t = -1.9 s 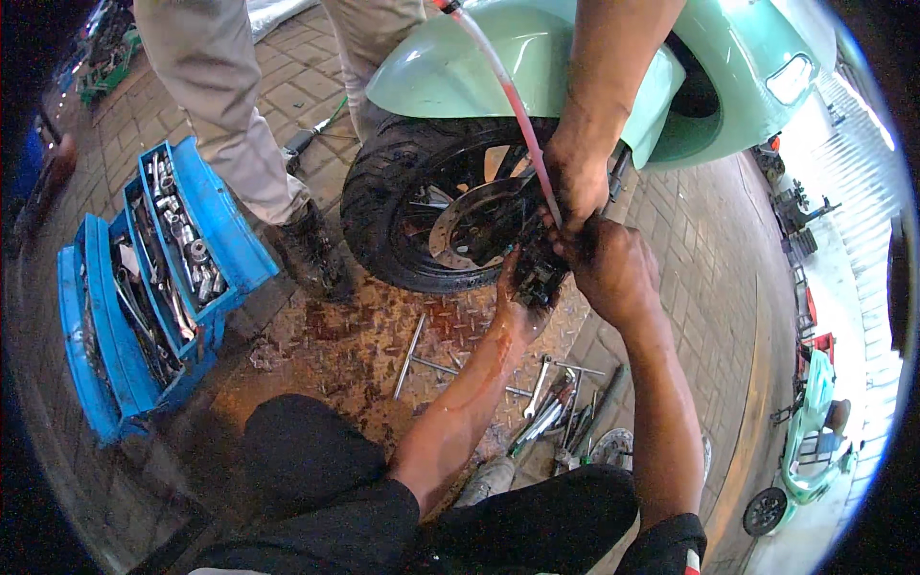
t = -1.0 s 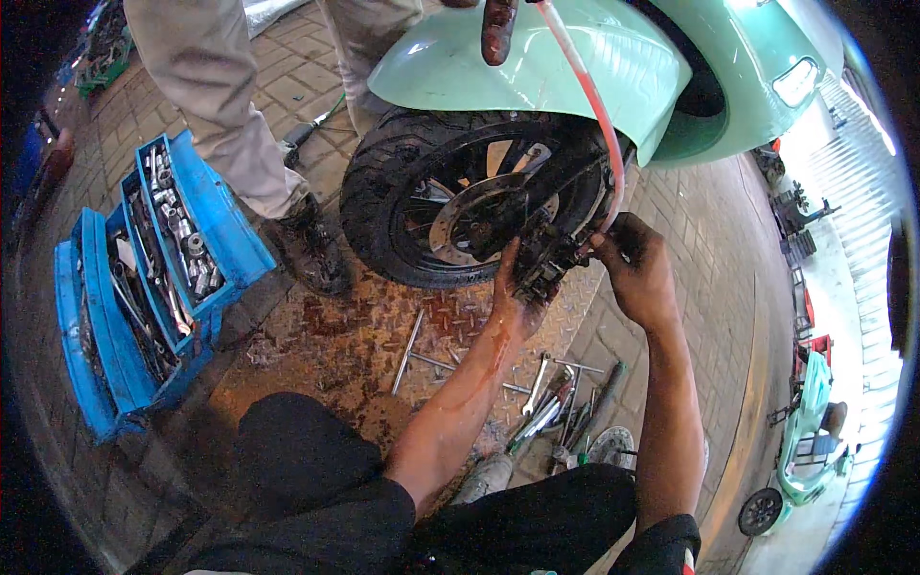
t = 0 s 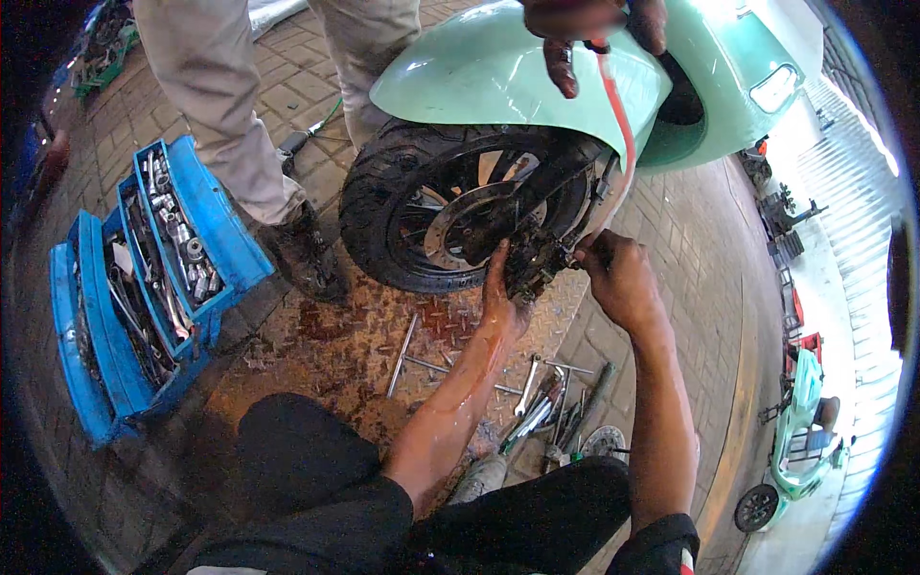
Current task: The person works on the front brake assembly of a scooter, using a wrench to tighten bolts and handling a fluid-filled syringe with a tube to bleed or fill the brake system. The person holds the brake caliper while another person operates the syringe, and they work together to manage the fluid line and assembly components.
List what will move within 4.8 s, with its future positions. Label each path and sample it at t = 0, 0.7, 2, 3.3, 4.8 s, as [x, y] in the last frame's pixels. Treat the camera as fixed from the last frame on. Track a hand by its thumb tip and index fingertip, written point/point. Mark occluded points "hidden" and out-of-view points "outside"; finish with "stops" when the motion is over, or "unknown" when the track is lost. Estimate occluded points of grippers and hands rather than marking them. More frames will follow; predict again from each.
clear syringe tube with red fluid: [627, 132] [599, 117] [565, 113] [605, 122] [583, 112]
right hand: [585, 255]/[589, 253] [575, 250]/[579, 246] [562, 245]/[571, 245] stops

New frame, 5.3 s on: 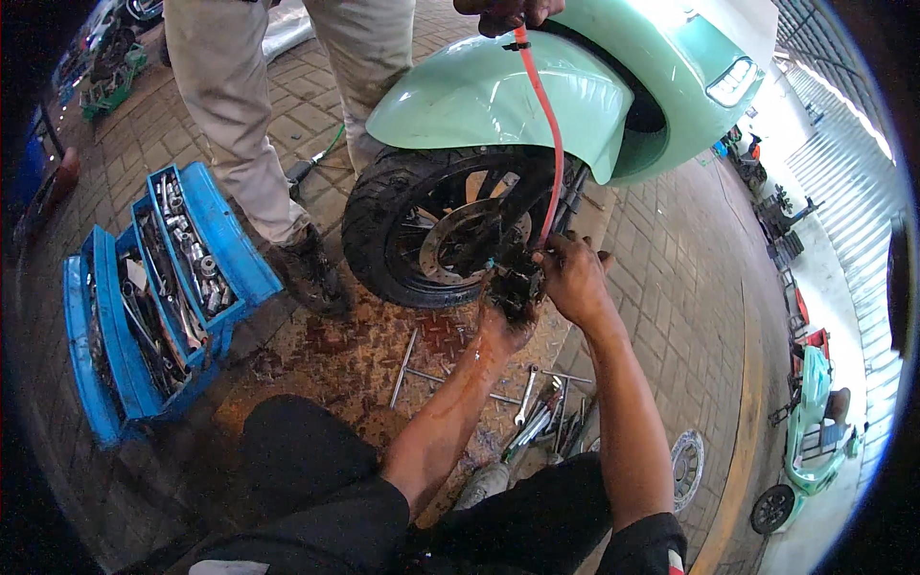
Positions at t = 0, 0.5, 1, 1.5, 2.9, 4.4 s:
clear syringe tube with red fluid: [555, 132] [539, 136] [550, 146] [559, 146] [572, 165] [544, 180]
left hand: [495, 267]/[518, 263] [494, 270]/[516, 264] [496, 264]/[477, 266] [530, 275]/[490, 256] [531, 274]/[495, 255] [486, 270]/[524, 276]
right hand: [537, 259]/[545, 247] [540, 264]/[547, 251] [567, 267]/[568, 265] [572, 271]/[565, 270] [569, 277]/[569, 274] [571, 302]/[558, 314]

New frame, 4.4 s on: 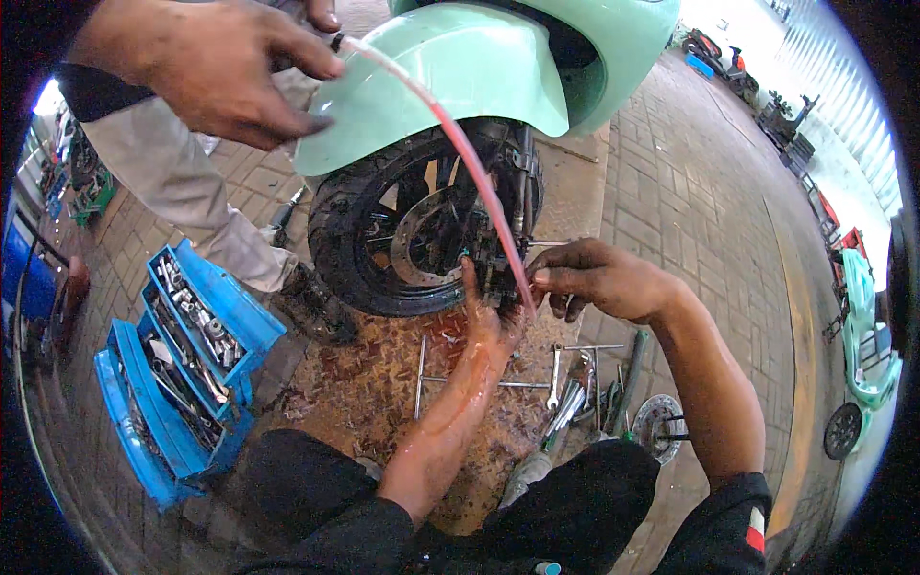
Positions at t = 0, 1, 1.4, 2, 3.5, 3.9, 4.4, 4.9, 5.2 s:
black brake caliper: [499, 273] [496, 260] [489, 248] [482, 266] [501, 264] stops
small metal wrench: hidden [545, 248] [547, 244] [520, 255] [549, 247] stops
left hand: [462, 263]/[508, 258] [473, 251]/[486, 241] [482, 239]/[472, 232] [441, 248]/[480, 225] [454, 262]/[478, 245] [457, 259]/[478, 239] stops
right hand: [534, 278]/[532, 293] [547, 259]/[556, 261] [548, 247]/[560, 263] [537, 264]/[551, 267] [551, 248]/[566, 256] stops

